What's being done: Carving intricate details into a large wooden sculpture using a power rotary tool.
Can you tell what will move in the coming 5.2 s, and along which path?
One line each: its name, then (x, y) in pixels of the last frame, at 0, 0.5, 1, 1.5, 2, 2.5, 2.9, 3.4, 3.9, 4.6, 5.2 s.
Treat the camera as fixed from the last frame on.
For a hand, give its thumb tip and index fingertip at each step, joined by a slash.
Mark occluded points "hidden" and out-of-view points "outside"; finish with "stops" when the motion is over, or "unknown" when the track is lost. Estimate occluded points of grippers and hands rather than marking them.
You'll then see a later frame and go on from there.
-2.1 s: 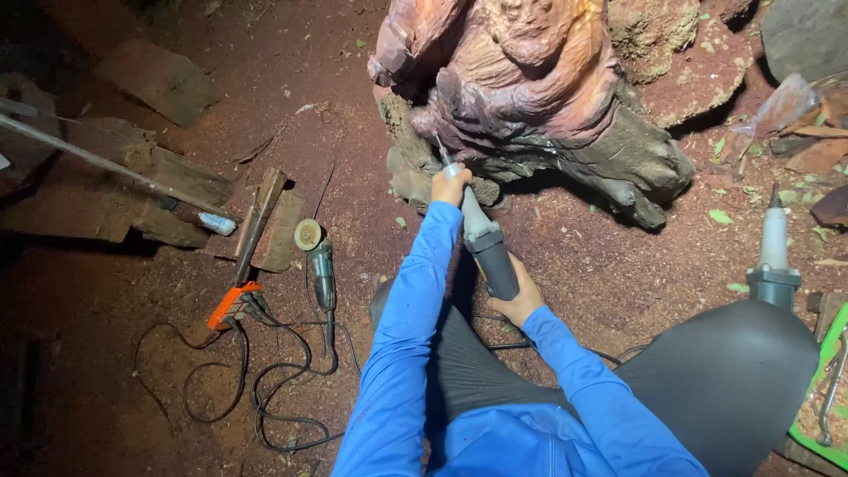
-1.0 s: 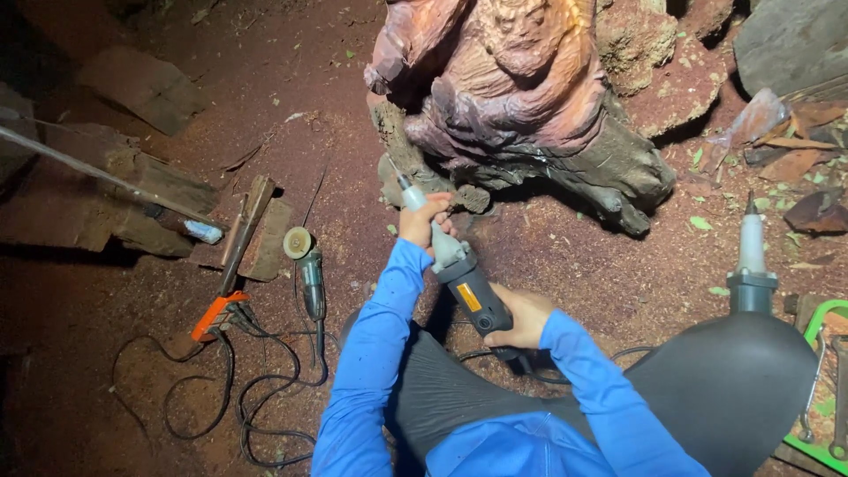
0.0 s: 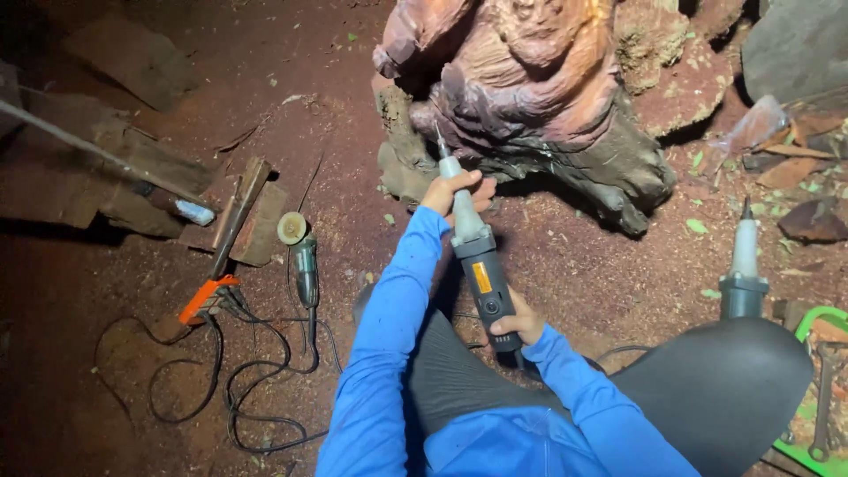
gray and black rotary die grinder: (474, 246) (472, 247) (490, 244) (493, 246) (501, 248) (552, 234) (533, 223) stops
left hand: (475, 171)/(476, 176) (466, 173)/(479, 166) (496, 171)/(485, 157) (496, 178)/(488, 157) (497, 181)/(499, 162) (517, 177)/(523, 166) (503, 165)/(504, 154) (503, 162)/(506, 155) (504, 165)/(506, 155) stops
right hand: (491, 333)/(485, 281) (487, 321)/(487, 304) (485, 312)/(495, 289) (487, 310)/(497, 287) (497, 309)/(512, 283) (573, 298)/(589, 256) (554, 287)/(571, 246) stops

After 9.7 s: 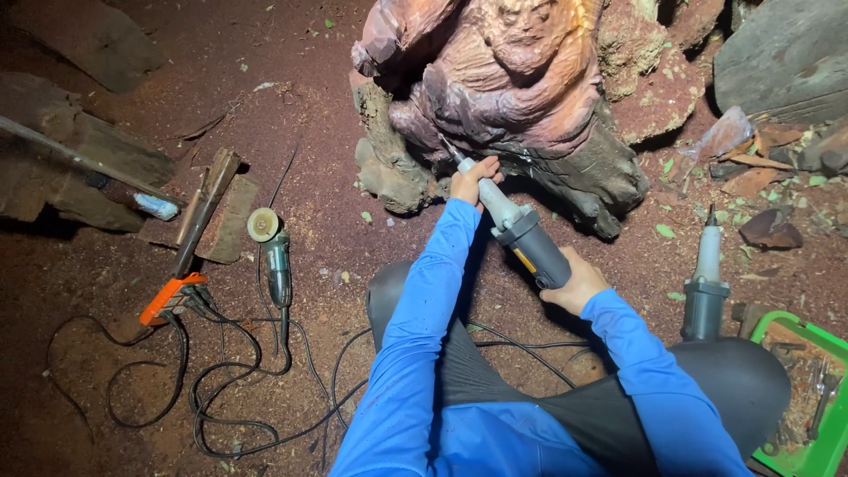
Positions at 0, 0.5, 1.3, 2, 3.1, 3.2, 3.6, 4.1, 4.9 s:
gray and black rotary die grinder: (515, 227) (511, 221) (519, 207) (528, 218) (523, 221) (522, 220) (521, 220) stops
left hand: (491, 172)/(489, 160) (485, 162)/(481, 156) (493, 145)/(485, 147) (512, 150)/(493, 154) (500, 158)/(493, 154) (500, 157)/(495, 152) (494, 161)/(494, 153) (494, 168)/(492, 158) (490, 173)/(493, 154)
right hand: (538, 293)/(550, 255) (533, 285)/(546, 247) (539, 272)/(553, 233) (546, 283)/(561, 245) (545, 286)/(560, 248) stops

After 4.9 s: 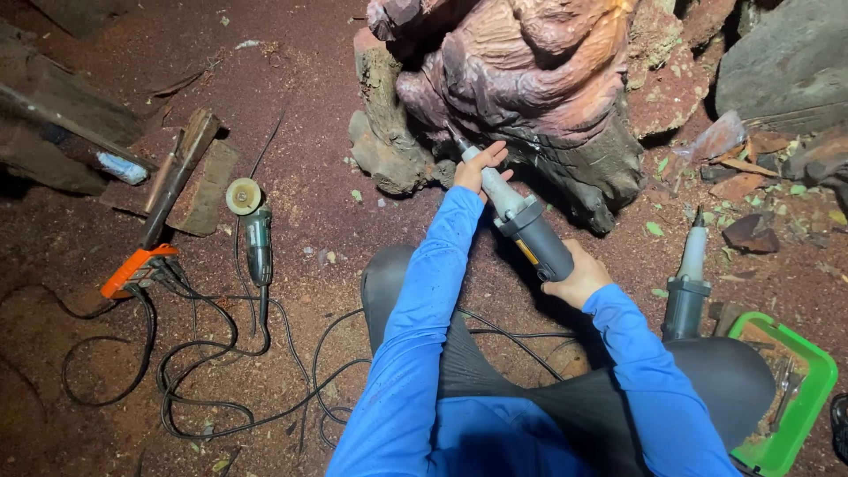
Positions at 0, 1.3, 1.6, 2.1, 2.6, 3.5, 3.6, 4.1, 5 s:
gray and black rotary die grinder: (521, 219) (498, 238) (532, 221) (528, 214) (529, 213) (536, 217) (536, 217) (549, 226) (532, 222)
left hand: (497, 162)/(500, 143) (491, 174)/(484, 161) (501, 161)/(499, 156) (495, 159)/(499, 150) (496, 159)/(501, 144) (503, 162)/(509, 143) (504, 163)/(510, 144) (509, 166)/(518, 156) (501, 161)/(502, 146)
right hand: (541, 286)/(556, 247) (500, 301)/(518, 269) (564, 282)/(571, 241) (563, 276)/(571, 237) (567, 277)/(575, 237) (572, 282)/(582, 242) (573, 283)/(582, 242) (595, 305)/(588, 230) (562, 301)/(564, 230)

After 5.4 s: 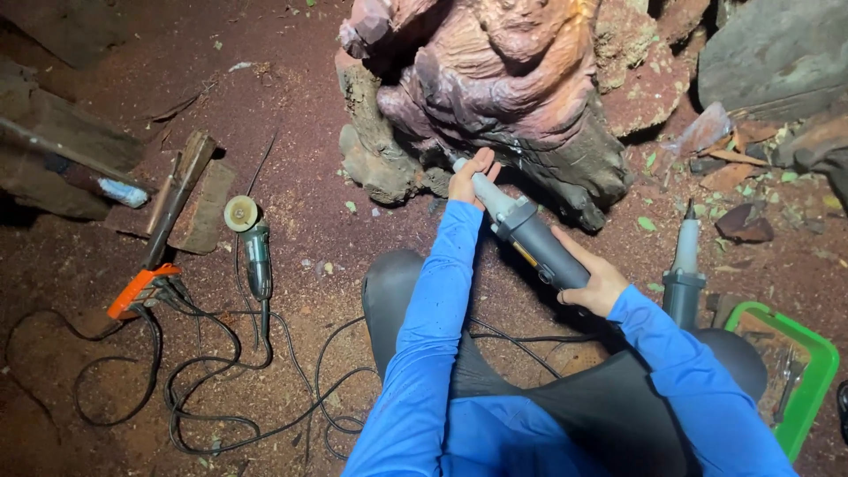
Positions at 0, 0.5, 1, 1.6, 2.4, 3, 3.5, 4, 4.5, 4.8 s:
gray and black rotary die grinder: (515, 220) (516, 221) (518, 223) (515, 220) (509, 224) (497, 244) (501, 238) (504, 227) (492, 219) (495, 218)
left hand: (482, 164)/(483, 148) (482, 165)/(484, 149) (484, 166)/(489, 150) (482, 163)/(488, 149) (477, 167)/(487, 153) (483, 181)/(477, 161) (478, 181)/(478, 155) (475, 173)/(478, 152) (462, 163)/(474, 157) (465, 163)/(476, 158)
right hand: (551, 299)/(548, 228) (551, 300)/(547, 229) (554, 299)/(550, 229) (551, 298)/(548, 228) (544, 301)/(542, 233) (507, 318)/(526, 255) (525, 313)/(535, 247) (535, 301)/(539, 235) (518, 294)/(524, 228) (525, 294)/(529, 227)

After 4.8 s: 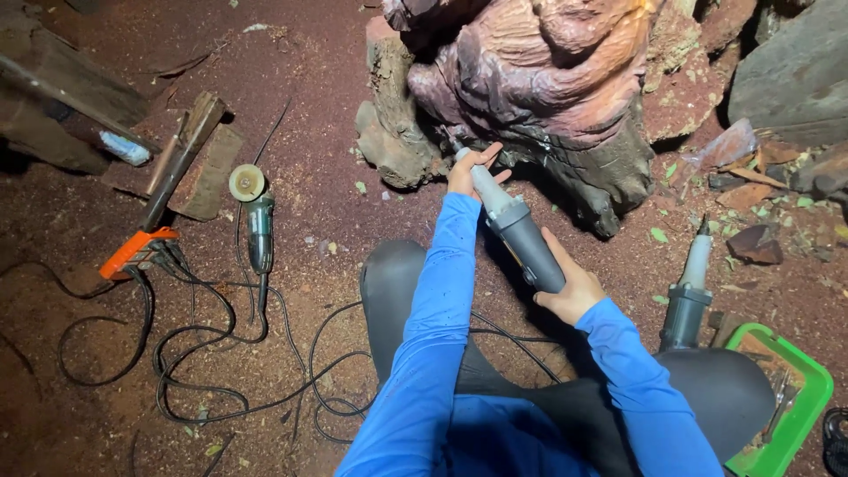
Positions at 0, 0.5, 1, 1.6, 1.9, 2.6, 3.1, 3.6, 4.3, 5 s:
gray and black rotary die grinder: (507, 216) (509, 217) (511, 218) (513, 219) (513, 222) (526, 230) stops
left hand: (481, 157)/(492, 152) (483, 158)/(487, 159) (487, 158)/(492, 158) (488, 163)/(497, 145) (490, 165)/(498, 146) (502, 169)/(500, 143) (498, 169)/(499, 144) (502, 171)/(500, 145) (496, 167)/(501, 148) (497, 175)/(499, 150)
right hand: (532, 296)/(543, 228) (535, 297)/(546, 229) (533, 300)/(547, 231) (535, 302)/(549, 234) (538, 305)/(550, 238) (551, 313)/(564, 244) stops

